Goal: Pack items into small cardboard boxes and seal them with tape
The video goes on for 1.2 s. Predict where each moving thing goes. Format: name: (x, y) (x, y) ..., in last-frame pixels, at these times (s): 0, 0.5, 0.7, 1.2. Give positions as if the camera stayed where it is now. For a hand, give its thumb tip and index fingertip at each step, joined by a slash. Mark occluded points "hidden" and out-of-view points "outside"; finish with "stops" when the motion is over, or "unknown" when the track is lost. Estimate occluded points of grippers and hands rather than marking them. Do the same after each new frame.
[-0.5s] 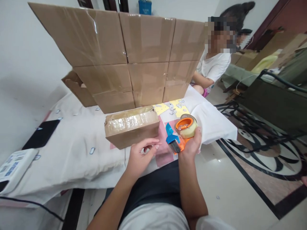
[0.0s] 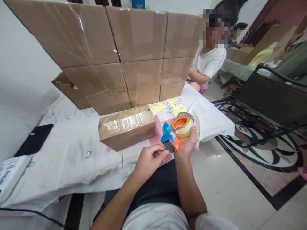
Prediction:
orange and blue tape dispenser: (177, 132) (181, 134) (183, 134) (183, 139)
left hand: (168, 151)/(168, 156) (172, 150)/(168, 159) (172, 152)/(168, 161) (170, 158)/(166, 168)

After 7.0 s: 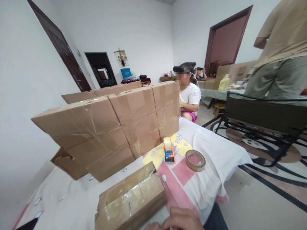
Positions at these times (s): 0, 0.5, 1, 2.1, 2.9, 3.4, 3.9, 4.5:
small taped cardboard box: (130, 201) (130, 201) (130, 201) (120, 201) (124, 199) (127, 197) (127, 201) (131, 199)

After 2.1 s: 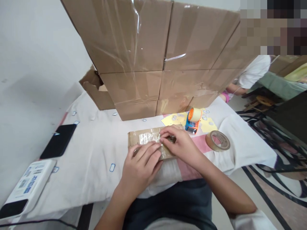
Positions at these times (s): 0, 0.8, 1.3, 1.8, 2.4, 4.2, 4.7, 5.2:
small taped cardboard box: (149, 144) (150, 144) (150, 143) (151, 146) (153, 145) (229, 100) stops
small cardboard box with torn flaps: (97, 91) (97, 91) (97, 91) (97, 91) (97, 91) (97, 91) (97, 91) (80, 91)
pink and white soft packets: hidden hidden hidden hidden hidden hidden (108, 103) (114, 94)
left hand: (161, 157)/(160, 153) (161, 159)/(163, 153) (162, 158)/(162, 152) (163, 157)/(165, 153) (168, 157)/(170, 146) (127, 138)/(126, 138) (96, 97)/(80, 88) unknown
right hand: (162, 138)/(160, 136) (164, 137)/(159, 133) (162, 136)/(164, 129) (162, 135)/(164, 130) (163, 136)/(164, 129) (220, 99)/(221, 97) (106, 113)/(105, 105) (106, 91)/(110, 87)

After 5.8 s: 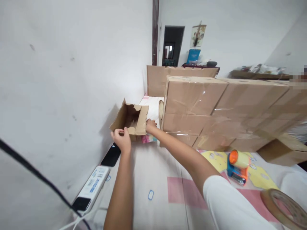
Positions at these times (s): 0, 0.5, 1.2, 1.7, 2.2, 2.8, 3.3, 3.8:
small cardboard box with torn flaps: (130, 121) (149, 170) outside outside outside (216, 226) (231, 228) hidden
pink and white soft packets: (150, 135) (216, 204) outside outside (258, 223) (247, 210) (219, 196) (207, 196)
left hand: (125, 128)/(124, 132) (133, 171)/(128, 174) (206, 216)/(206, 206) outside/(214, 205) (205, 200)/(198, 183) (197, 188)/(192, 178) (201, 190)/(189, 169) unknown
right hand: (143, 125)/(147, 122) (217, 197)/(215, 183) outside outside outside outside/(292, 221) (235, 226)/(244, 203) (227, 207)/(209, 196)

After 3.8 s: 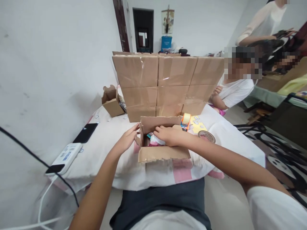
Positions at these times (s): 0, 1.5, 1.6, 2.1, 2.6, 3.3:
pink and white soft packets: (155, 139) (164, 139) (164, 139) hidden hidden hidden
right hand: (165, 140)/(155, 137) (184, 149)/(181, 128) (180, 146)/(181, 128) (179, 139)/(179, 126) (194, 128)/(195, 123) (186, 118)/(186, 118)

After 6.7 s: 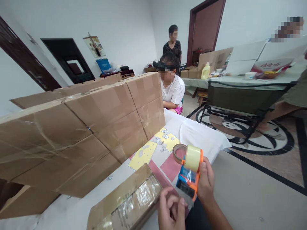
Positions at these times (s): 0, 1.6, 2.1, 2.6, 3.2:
orange and blue tape dispenser: (190, 174) (188, 183) (185, 188) (188, 194) (200, 206)
right hand: (202, 161)/(193, 161) (196, 168)/(194, 159) (193, 171)/(188, 165) (196, 176)/(192, 167) (211, 185)/(202, 176)

